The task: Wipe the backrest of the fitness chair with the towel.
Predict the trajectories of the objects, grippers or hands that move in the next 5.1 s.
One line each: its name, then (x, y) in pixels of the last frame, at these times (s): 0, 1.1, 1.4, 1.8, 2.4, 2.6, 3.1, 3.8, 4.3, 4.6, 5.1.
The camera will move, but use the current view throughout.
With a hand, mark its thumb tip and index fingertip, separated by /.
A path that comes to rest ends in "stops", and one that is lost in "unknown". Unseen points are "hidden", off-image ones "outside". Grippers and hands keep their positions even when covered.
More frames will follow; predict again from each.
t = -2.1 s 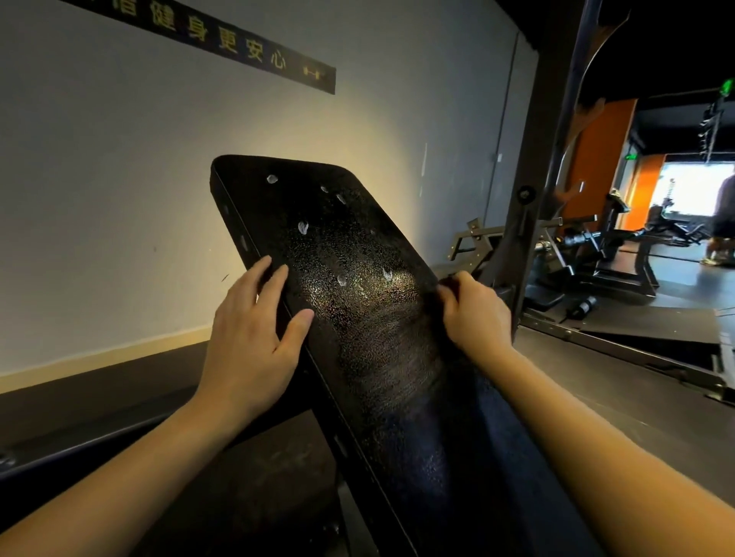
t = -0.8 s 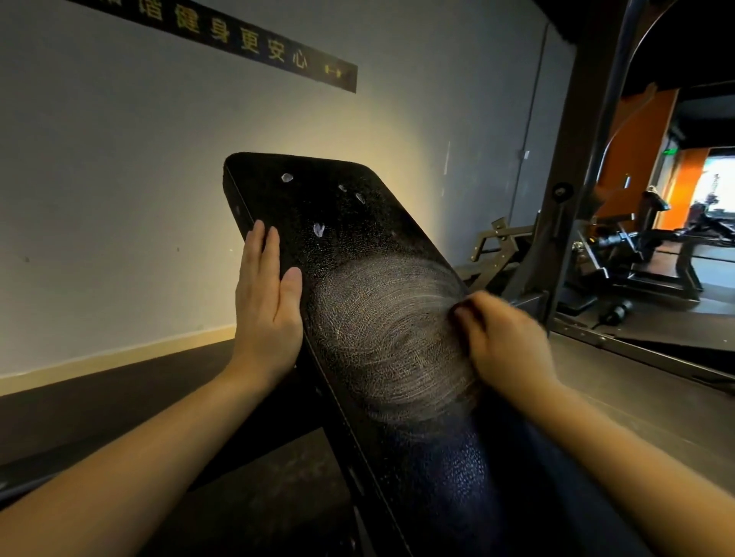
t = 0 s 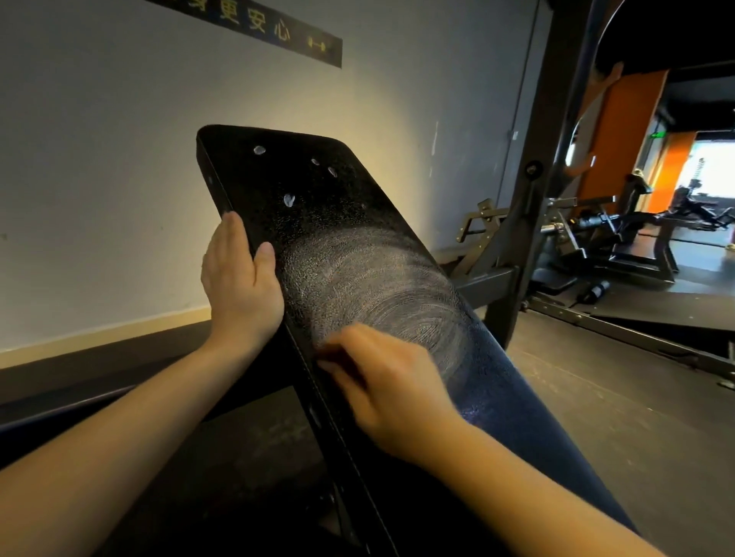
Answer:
dark red towel: (338, 359) (455, 322) (343, 352) (334, 233) (315, 257) (376, 193) (360, 188) (295, 266) (319, 301) (362, 237) (381, 278)
left hand: (261, 249)/(246, 236) (273, 285)/(274, 250) (273, 282)/(271, 250) (239, 205)/(244, 178) (236, 193)/(244, 169) (238, 194)/(245, 169) (235, 193)/(243, 168) (234, 196)/(241, 169) (241, 192)/(242, 168) (262, 269)/(246, 236) (301, 327)/(243, 266)
right hand: (323, 361)/(325, 354) (448, 318)/(455, 322) (327, 350)/(332, 344) (328, 236)/(335, 236) (307, 263)/(300, 256) (373, 190)/(377, 194) (359, 183)/(363, 187) (278, 269)/(274, 259) (307, 309)/(303, 299) (359, 234)/(360, 235) (375, 277)/(374, 274)

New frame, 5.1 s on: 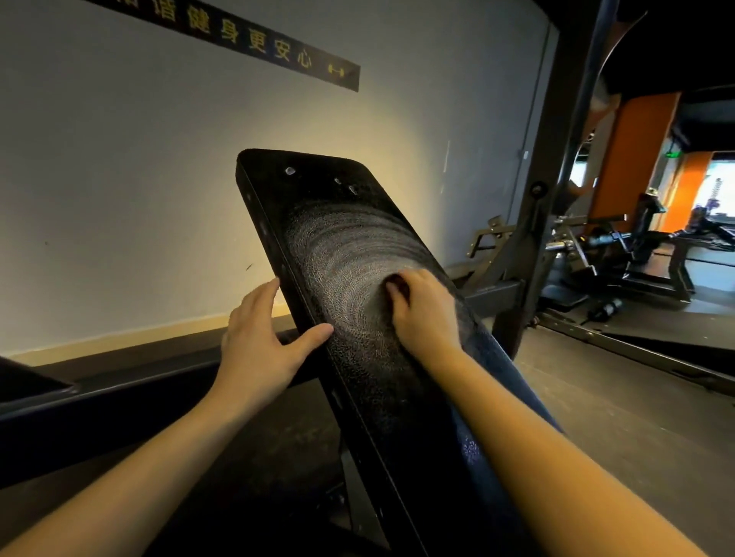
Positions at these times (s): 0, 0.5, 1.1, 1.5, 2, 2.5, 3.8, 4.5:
dark red towel: (396, 284) (388, 299) (423, 364) (352, 349) (353, 340) (338, 294) (351, 167) (269, 160)
left hand: (328, 321)/(279, 270) (331, 325)/(299, 276) (330, 326)/(302, 280) (313, 317)/(304, 277) (306, 326)/(304, 280) (271, 233)/(270, 218) (283, 214)/(265, 178) (280, 210)/(263, 178)
right hand: (391, 282)/(390, 280) (383, 297)/(380, 294) (412, 363)/(405, 355) (339, 351)/(335, 336) (339, 343)/(332, 331) (330, 297)/(324, 285) (351, 168)/(358, 170) (261, 163)/(266, 161)

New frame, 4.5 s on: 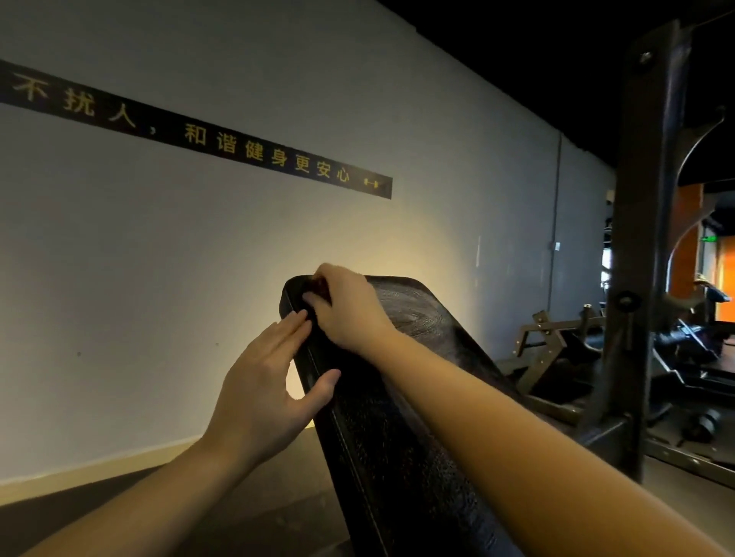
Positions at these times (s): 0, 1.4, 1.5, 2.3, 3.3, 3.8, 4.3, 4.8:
dark red towel: (319, 289) (452, 323) (429, 299) (470, 407) (611, 474) (601, 465) (402, 421) (365, 411)
left hand: (338, 368)/(313, 316) (338, 369)/(313, 318) (337, 369)/(313, 320) (339, 371)/(313, 324) outside/(386, 469) outside/(389, 482) (341, 414)/(303, 350) (361, 428)/(302, 335)
right hand: (310, 293)/(316, 290) (443, 325)/(447, 327) (426, 301)/(432, 300) (463, 410)/(467, 411) (607, 476)/(615, 475) (607, 465)/(611, 464) (403, 432)/(378, 415) (372, 421)/(341, 404)

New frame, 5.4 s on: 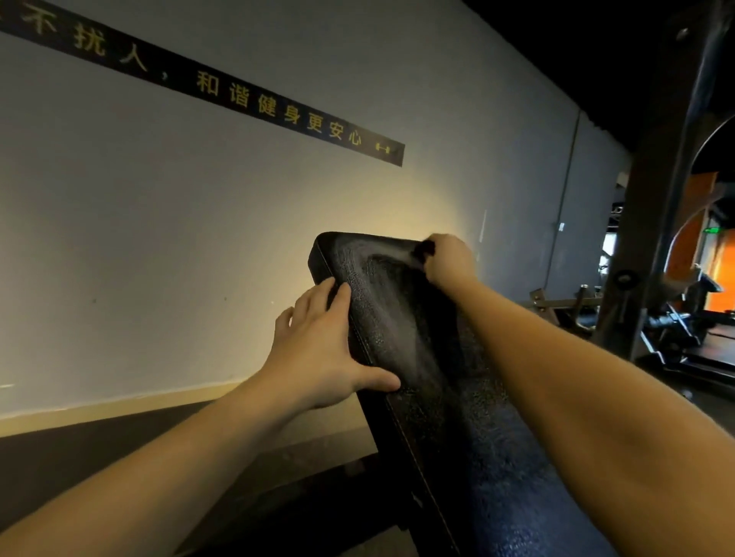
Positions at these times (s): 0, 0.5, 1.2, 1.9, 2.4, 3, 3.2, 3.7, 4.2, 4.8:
dark red towel: (425, 249) (423, 286) (530, 322) (502, 477) (614, 484) (516, 349) (406, 347) (462, 265) (397, 241) (399, 313)
left hand: (402, 376)/(347, 275) (404, 379)/(350, 279) (406, 378)/(347, 282) (437, 471)/(420, 392) (454, 491)/(429, 422) (417, 411)/(389, 353) (406, 378)/(362, 307) (401, 353)/(351, 272) (394, 350)/(348, 273) (441, 328)/(393, 280)
right hand: (435, 262)/(426, 255) (429, 294)/(414, 279) (526, 341)/(538, 325) (491, 492)/(493, 455) (608, 486)/(625, 473) (513, 351)/(523, 337) (404, 353)/(400, 328) (458, 270)/(470, 263) (393, 245)/(401, 234) (386, 284)/(400, 270)

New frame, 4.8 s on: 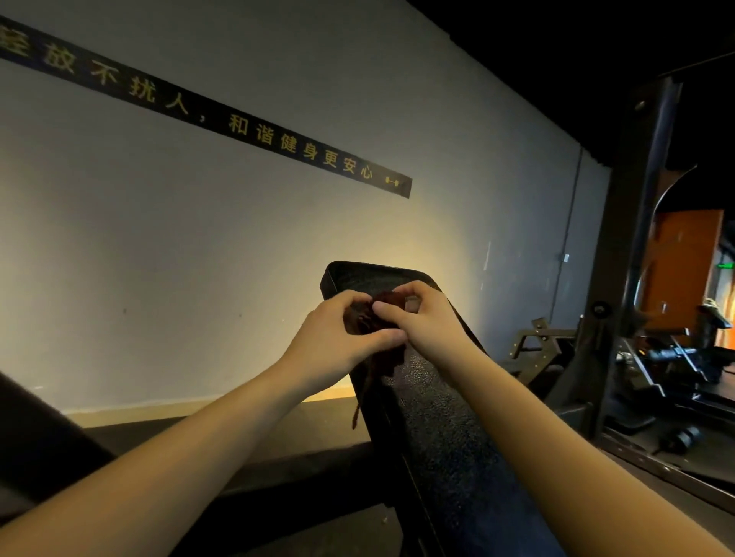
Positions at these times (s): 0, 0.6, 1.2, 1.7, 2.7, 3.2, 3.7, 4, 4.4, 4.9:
dark red towel: (385, 325) (326, 328) (325, 342) (337, 378) (328, 325) (332, 340) (350, 409) (340, 377) (343, 390) (347, 418)
left hand: (409, 334)/(381, 301) (300, 315)/(314, 300) (318, 312)/(322, 304) (343, 353)/(345, 345) (336, 320)/(343, 311) (341, 328)/(348, 320) (368, 399)/(372, 386) (355, 371)/(359, 358) (360, 383)/(364, 370) (362, 406)/(369, 391)
right hand: (377, 304)/(389, 294) (333, 325)/(327, 326) (359, 332)/(358, 311) (364, 331)/(359, 312) (365, 332)/(359, 312) (369, 329)/(359, 312) (375, 343)/(362, 321) stops

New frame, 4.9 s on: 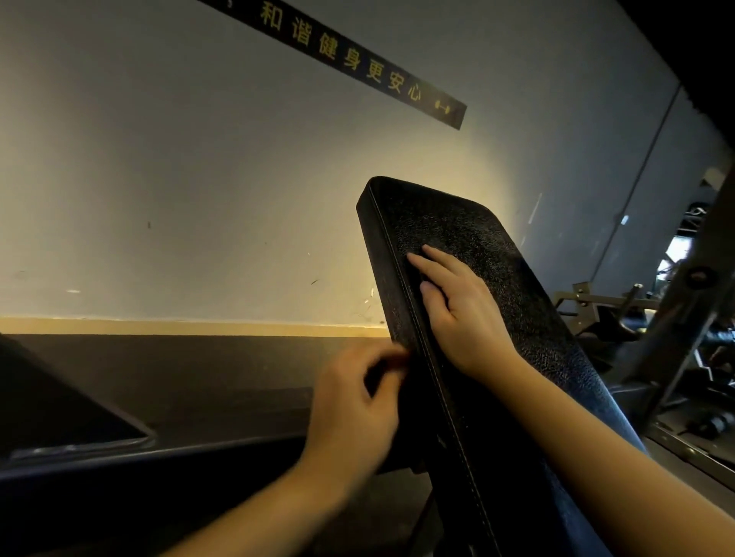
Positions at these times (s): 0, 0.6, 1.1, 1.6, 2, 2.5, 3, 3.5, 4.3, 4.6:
dark red towel: (382, 373) (370, 260) (348, 219) (341, 234) (382, 352) (390, 351) (378, 365) (418, 449) outside outside
left hand: (403, 361)/(415, 343) (381, 259)/(392, 250) (343, 209)/(318, 199) (342, 238)/(334, 218) (393, 372)/(407, 351) (401, 357)/(404, 335) (391, 352)/(383, 327) (436, 428)/(438, 409) outside outside
right hand: (424, 280)/(410, 251) (423, 280)/(409, 249) (425, 281)/(413, 250) (424, 281)/(413, 251) (427, 280)/(414, 253) (427, 280)/(413, 255) (507, 455)/(493, 404) (513, 456)/(495, 405) stops

